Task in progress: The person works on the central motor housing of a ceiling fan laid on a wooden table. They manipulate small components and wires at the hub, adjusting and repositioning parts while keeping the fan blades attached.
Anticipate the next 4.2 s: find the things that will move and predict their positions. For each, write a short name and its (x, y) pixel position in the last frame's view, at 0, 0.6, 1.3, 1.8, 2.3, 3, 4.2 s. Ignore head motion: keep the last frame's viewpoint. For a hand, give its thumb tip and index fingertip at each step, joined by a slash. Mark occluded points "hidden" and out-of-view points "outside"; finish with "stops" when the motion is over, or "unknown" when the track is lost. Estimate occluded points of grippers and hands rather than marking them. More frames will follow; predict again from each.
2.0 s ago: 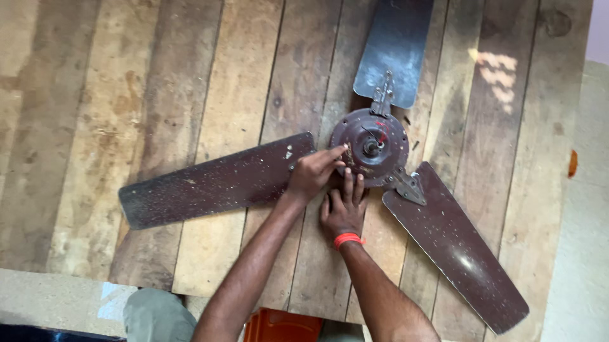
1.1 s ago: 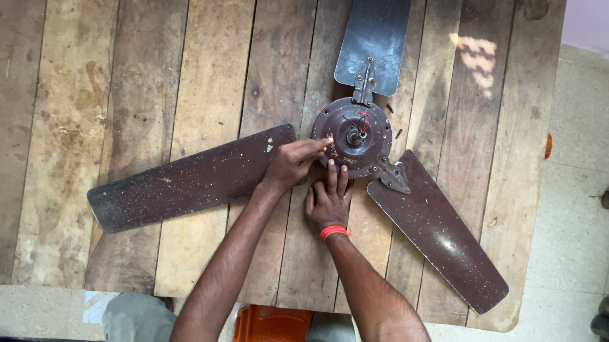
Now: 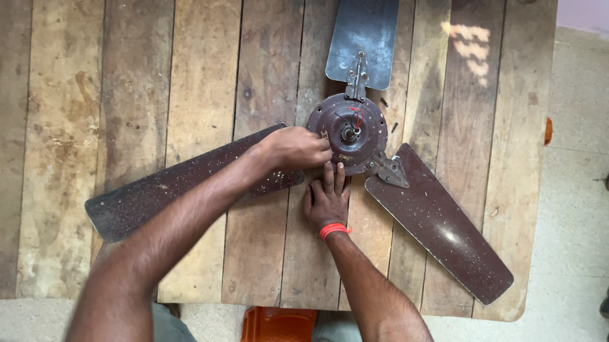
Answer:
left hand: (315, 158)/(317, 153) (308, 153)/(303, 148) (315, 153)/(307, 149) (316, 162)/(306, 157) (320, 162)/(317, 162) (331, 144)/(318, 136) (311, 148)/(311, 136)

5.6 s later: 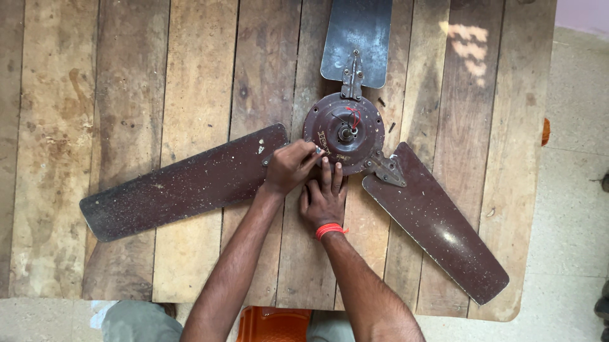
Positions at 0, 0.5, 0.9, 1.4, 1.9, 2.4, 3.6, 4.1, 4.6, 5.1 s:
left hand: (322, 152)/(316, 146) (312, 153)/(315, 142) (319, 158)/(320, 144) (318, 159)/(312, 152) (316, 160)/(323, 146) (322, 155)/(314, 135) (310, 152)/(310, 142) (312, 154)/(312, 146) (313, 154)/(313, 145) (320, 155)/(313, 147)

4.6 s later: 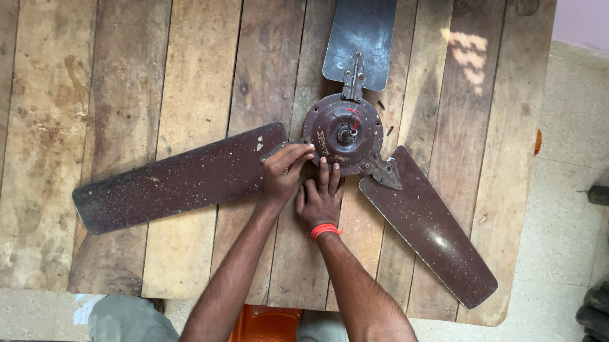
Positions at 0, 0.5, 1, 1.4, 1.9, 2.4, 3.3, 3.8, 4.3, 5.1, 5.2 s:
small blue-tipped screwdriver: (309, 152) (310, 155) (314, 153) (315, 151) (316, 151) (318, 151) (314, 147) (316, 147) (322, 151) (300, 130) (304, 130)
left hand: (309, 154)/(310, 145) (317, 155)/(310, 147) (313, 155)/(318, 144) (313, 156)/(320, 144) (319, 157)/(320, 143) (321, 155)/(321, 142) (315, 150)/(318, 139) (313, 153)/(320, 140) (325, 157)/(325, 143) (305, 131)/(302, 124) (306, 131)/(303, 123)

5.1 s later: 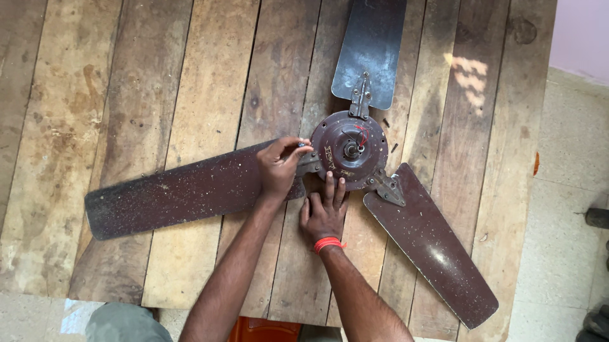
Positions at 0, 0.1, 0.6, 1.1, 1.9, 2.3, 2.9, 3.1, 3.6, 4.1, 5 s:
small blue-tipped screwdriver: (302, 145) (306, 146) (311, 147) (318, 148) (320, 149) (313, 144) (315, 147) (315, 147) (316, 146) (321, 145) (320, 147)
left hand: (307, 146)/(304, 140) (307, 146)/(306, 139) (307, 148)/(312, 136) (322, 154)/(322, 136) (322, 154)/(324, 140) (318, 150)/(316, 136) (319, 150)/(315, 141) (318, 150)/(315, 141) (315, 149)/(320, 136) (321, 147)/(326, 136) (316, 153)/(325, 145)

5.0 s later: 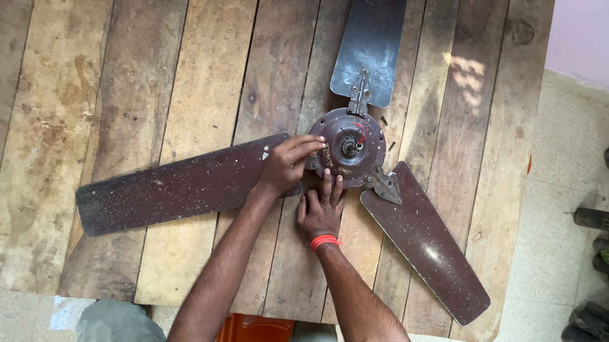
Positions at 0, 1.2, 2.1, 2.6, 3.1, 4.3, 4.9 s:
small blue-tipped screwdriver: (317, 146) (316, 150) (305, 143) hidden hidden hidden hidden
speckled brown fan blade with bracket: (186, 185) (186, 185) (186, 185) (186, 185) (186, 185) (173, 188) (173, 186)
small dark screw: hidden hidden hidden (314, 152) (314, 150) (274, 131) (274, 131)
left hand: (313, 152)/(321, 144) (313, 154)/(319, 143) (300, 137)/(307, 129) (314, 152)/(311, 146) (311, 155)/(308, 144) (294, 171)/(284, 151) (312, 171)/(311, 164)

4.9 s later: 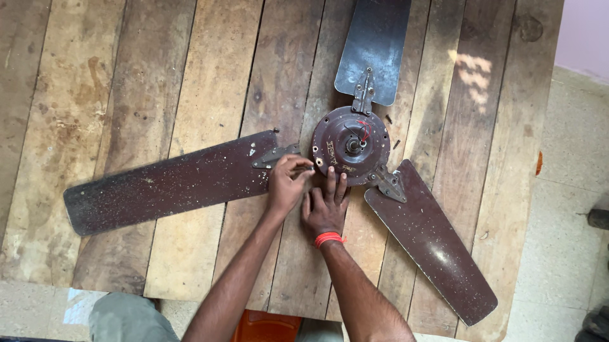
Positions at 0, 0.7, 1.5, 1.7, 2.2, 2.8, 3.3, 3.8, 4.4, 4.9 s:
small blue-tipped screwdriver: hidden (314, 185) (325, 203) (338, 202) (343, 199) (343, 207) (389, 180) (392, 175) (383, 177) (383, 177)
left hand: (312, 171)/(310, 163) (308, 189)/(315, 166) (313, 183)/(320, 161) (317, 185)/(322, 163) (351, 192)/(317, 157) (353, 188)/(315, 153) (353, 188)/(315, 153) stops
right hand: (307, 195)/(315, 193) (311, 194)/(314, 191) (325, 206)/(328, 197) (340, 207)/(345, 196) (337, 204)/(340, 203) (338, 209)/(339, 215) (382, 176)/(383, 174) (384, 177)/(402, 165) (378, 178)/(387, 173) (383, 178)/(385, 168)

